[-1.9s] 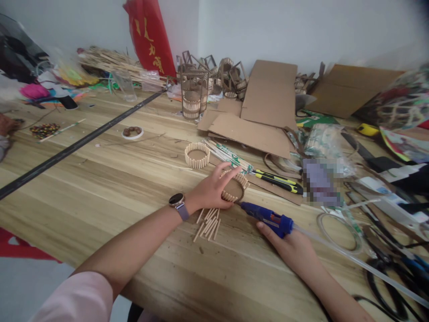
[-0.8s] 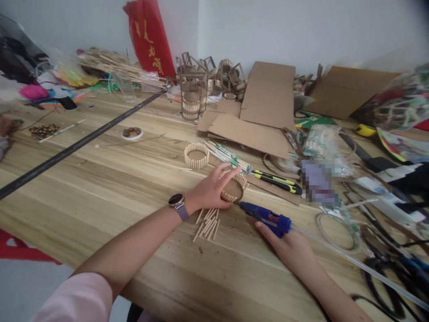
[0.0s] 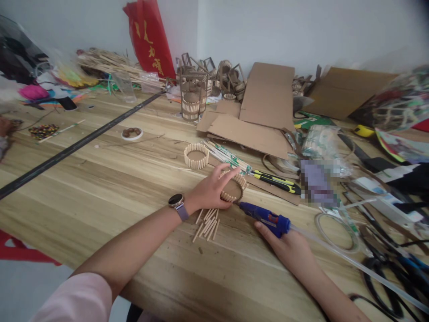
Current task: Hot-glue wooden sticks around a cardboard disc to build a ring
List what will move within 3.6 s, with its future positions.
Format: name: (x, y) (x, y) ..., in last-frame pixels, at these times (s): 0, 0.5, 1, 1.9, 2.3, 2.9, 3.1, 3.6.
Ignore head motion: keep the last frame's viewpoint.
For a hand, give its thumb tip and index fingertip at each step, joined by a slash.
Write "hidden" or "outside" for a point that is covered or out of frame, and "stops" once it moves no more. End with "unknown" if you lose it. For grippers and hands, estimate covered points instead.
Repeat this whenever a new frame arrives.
blue hot glue gun: (270, 219) (293, 213) (291, 213) stops
short wooden stick: (216, 229) (216, 229) (216, 229) (226, 230) (232, 230) (238, 200) stops
right hand: (257, 221)/(256, 223) (280, 208)/(275, 217) unknown

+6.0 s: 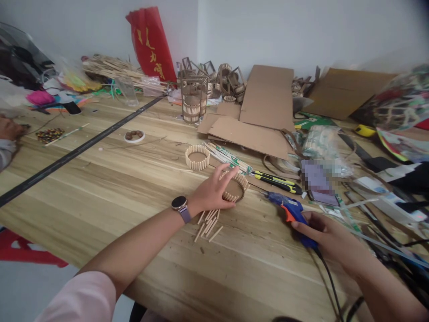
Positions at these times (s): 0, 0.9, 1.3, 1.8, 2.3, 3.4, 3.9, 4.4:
blue hot glue gun: (292, 212) (283, 218) (277, 217) (274, 216) (273, 216) (273, 216) (283, 212) (294, 214)
right hand: (290, 220)/(296, 224) (272, 227)/(271, 235) (267, 225)/(263, 227) (264, 224)/(260, 220) (263, 224)/(260, 223) (263, 224)/(260, 220) (275, 217)/(271, 224) (289, 218)/(304, 237)

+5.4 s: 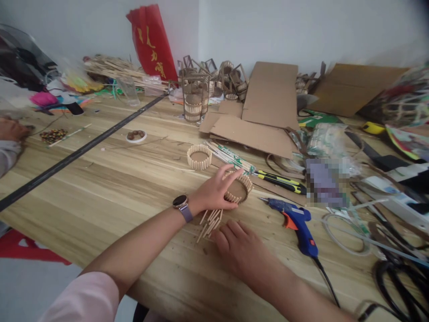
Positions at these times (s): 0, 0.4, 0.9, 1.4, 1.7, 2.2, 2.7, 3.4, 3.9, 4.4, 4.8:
blue hot glue gun: (295, 219) (295, 219) (295, 219) (295, 219) (295, 219) (295, 219) (295, 219) (293, 217) (300, 218) (289, 220) (281, 219)
short wooden stick: (215, 237) (248, 206) (243, 205) (241, 202) (241, 202) (241, 203) hidden hidden hidden hidden hidden
right hand: (220, 240)/(218, 243) (258, 206)/(249, 206) (250, 201)/(242, 192) (248, 202)/(238, 192) (247, 201)/(236, 193) (245, 202)/(239, 197) (251, 200)/(247, 193) (290, 227)/(297, 228) (295, 228)/(297, 231) (274, 225)/(275, 234) (265, 221)/(260, 215)

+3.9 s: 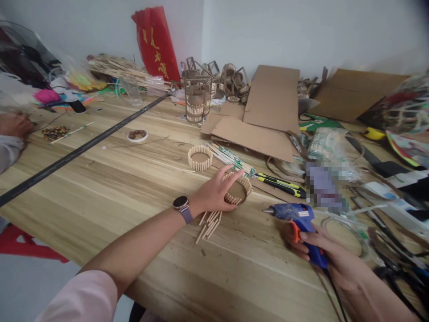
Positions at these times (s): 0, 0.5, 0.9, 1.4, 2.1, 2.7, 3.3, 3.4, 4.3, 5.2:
blue hot glue gun: (299, 221) (288, 223) (281, 222) (278, 221) (277, 221) (277, 221) (280, 220) (282, 220) hidden (290, 242)
right hand: (294, 231)/(296, 235) (273, 228)/(274, 237) (264, 224)/(259, 217) (261, 223)/(258, 217) (261, 223)/(258, 217) (261, 222)/(258, 218) (263, 221)/(262, 222) (264, 220)/(267, 231) unknown

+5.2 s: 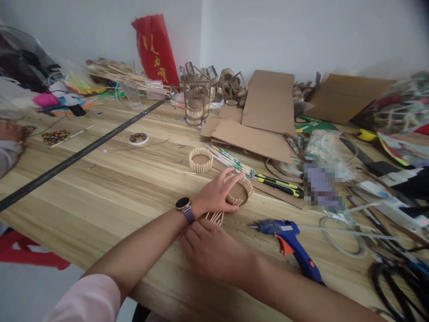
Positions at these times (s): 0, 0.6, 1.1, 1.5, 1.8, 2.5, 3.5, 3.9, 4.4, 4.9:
right hand: (187, 249)/(188, 245) (186, 260)/(188, 255) (188, 262)/(192, 259) (190, 252)/(193, 251) (248, 206)/(242, 210) (244, 200)/(242, 202) (243, 198)/(245, 203) (244, 198)/(246, 202) (243, 200)/(244, 199) unknown

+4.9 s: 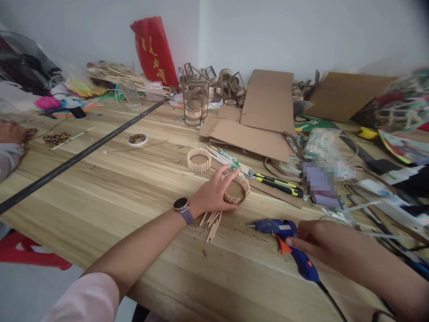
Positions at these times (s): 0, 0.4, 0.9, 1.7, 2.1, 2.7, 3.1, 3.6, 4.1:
blue hot glue gun: hidden (284, 232) (295, 222) (286, 221) (278, 220) stops

